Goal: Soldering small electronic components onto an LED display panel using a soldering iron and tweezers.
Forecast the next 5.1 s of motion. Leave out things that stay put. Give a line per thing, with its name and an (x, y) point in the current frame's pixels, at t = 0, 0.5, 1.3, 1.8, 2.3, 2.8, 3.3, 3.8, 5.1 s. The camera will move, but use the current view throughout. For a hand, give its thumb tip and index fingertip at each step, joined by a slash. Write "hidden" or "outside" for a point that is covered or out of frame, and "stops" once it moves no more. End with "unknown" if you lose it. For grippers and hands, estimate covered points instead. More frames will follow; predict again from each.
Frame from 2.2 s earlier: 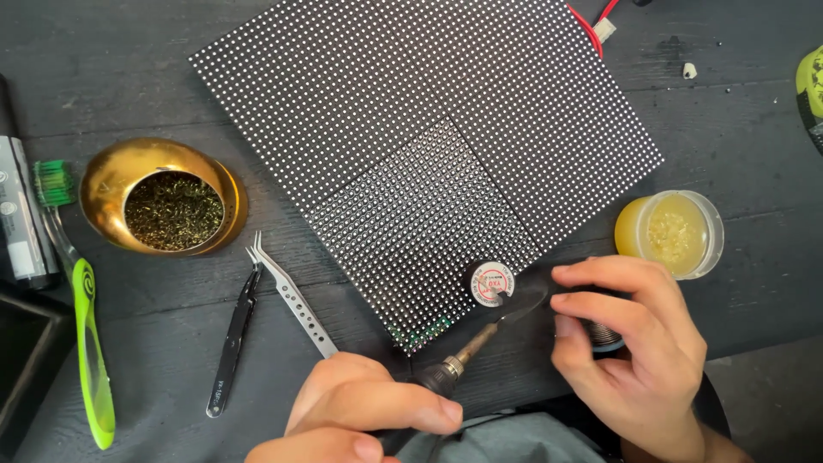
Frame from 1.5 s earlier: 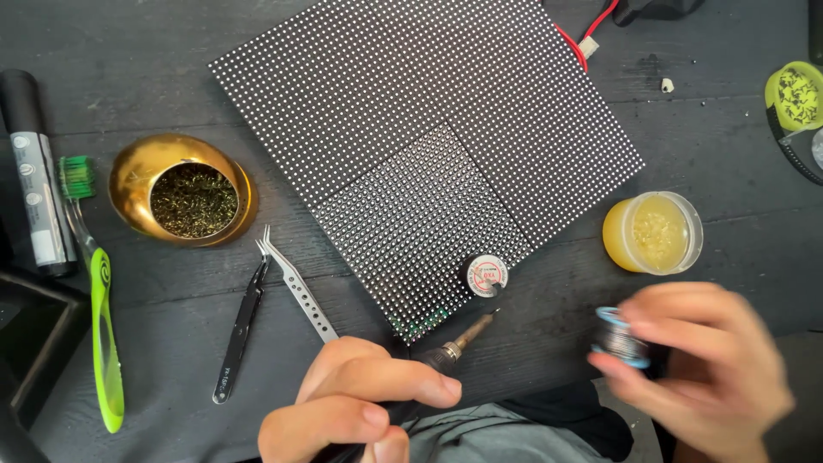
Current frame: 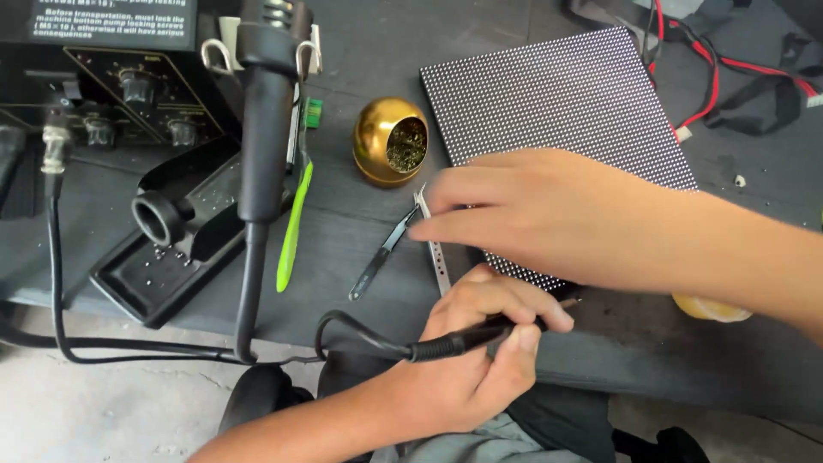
black-handled soldering iron: (489, 331) (499, 333) (568, 288) (582, 262) stops
black curved tweezers: (385, 252) (368, 255) (758, 331) (677, 292) (670, 292) stops
left hand: (527, 330)/(521, 318) (536, 328)/(531, 321) (564, 295)/(556, 294) (545, 283)/(543, 289) (538, 280)/(545, 284) (540, 279)/(542, 287) stops
right hand: (490, 241)/(429, 234) (433, 214)/(420, 229) (752, 322)/(734, 303) (677, 273)/(664, 262) (664, 272)/(652, 265) stops

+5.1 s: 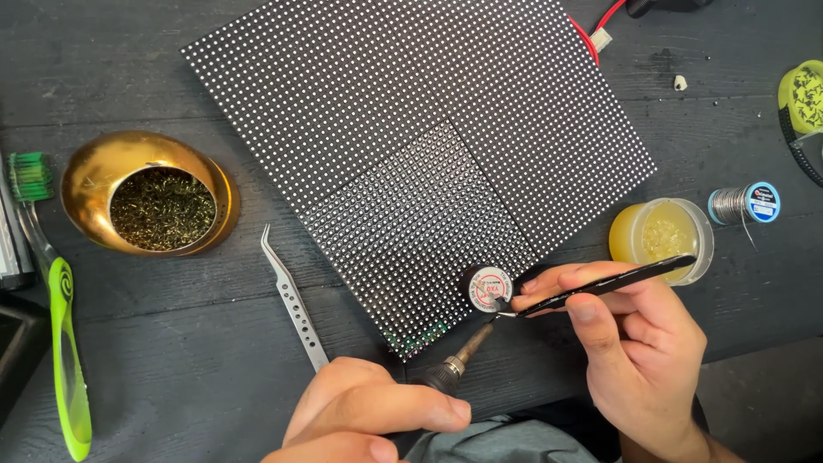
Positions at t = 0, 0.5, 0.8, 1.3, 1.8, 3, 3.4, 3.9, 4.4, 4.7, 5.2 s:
left hand: outside outside (383, 462)/outside outside (391, 457)/outside stops

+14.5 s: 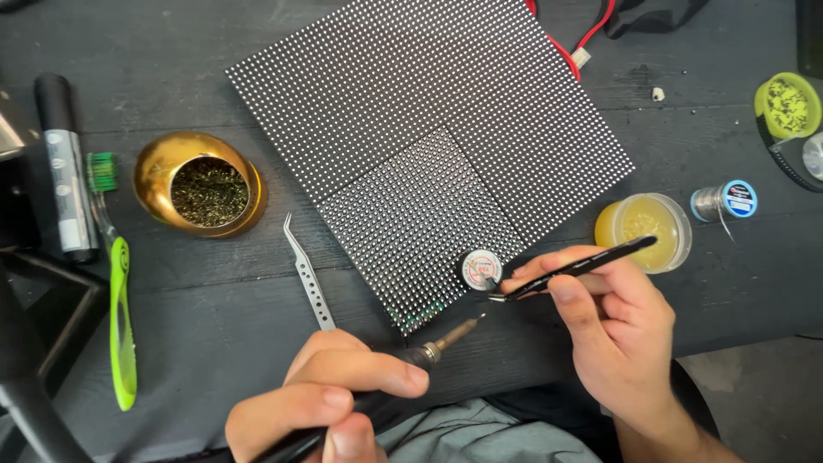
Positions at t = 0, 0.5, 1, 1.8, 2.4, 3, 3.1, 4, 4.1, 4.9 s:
black-handled soldering iron: (401, 369) outside outside hidden outside outside outside (779, 425) (769, 418) (626, 374)
black curved tweezers: (575, 268) (649, 323) (681, 370) (749, 458) outside hidden hidden (461, 376) (435, 379) (249, 384)
small spool with a round white and red label: (481, 270) (481, 270) (481, 270) (481, 270) (481, 270) (481, 270) (481, 270) (440, 259) (417, 260) (394, 266)
left hand: (345, 416)/(333, 403) outside (141, 455)/(164, 390) unknown
right hand: (560, 279)/(544, 268) (636, 332)/(611, 309) (664, 381)/(641, 354) outside/(701, 441) outside outside outside outside outside outside/(664, 419)

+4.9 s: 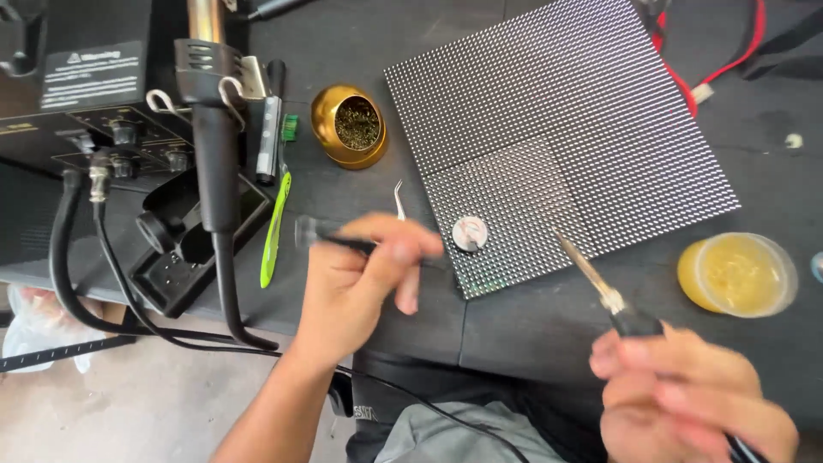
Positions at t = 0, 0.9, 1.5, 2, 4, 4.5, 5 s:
black-handled soldering iron: (646, 337) (607, 339) (598, 321) (597, 338) (608, 399) (590, 383) (596, 415)
black curved tweezers: (363, 246) (430, 223) (428, 219) (414, 224) (424, 246) stops
left hand: (411, 238)/(437, 243) (459, 225)/(449, 224) (461, 223)/(450, 222) (447, 224)/(433, 222) (460, 246)/(444, 239) stops
right hand: (713, 439)/(675, 387) (603, 394)/(588, 368) (586, 329)/(571, 303) (590, 383)/(577, 364) (582, 418)/(610, 432) (595, 405)/(585, 405) (585, 433)/(588, 444)

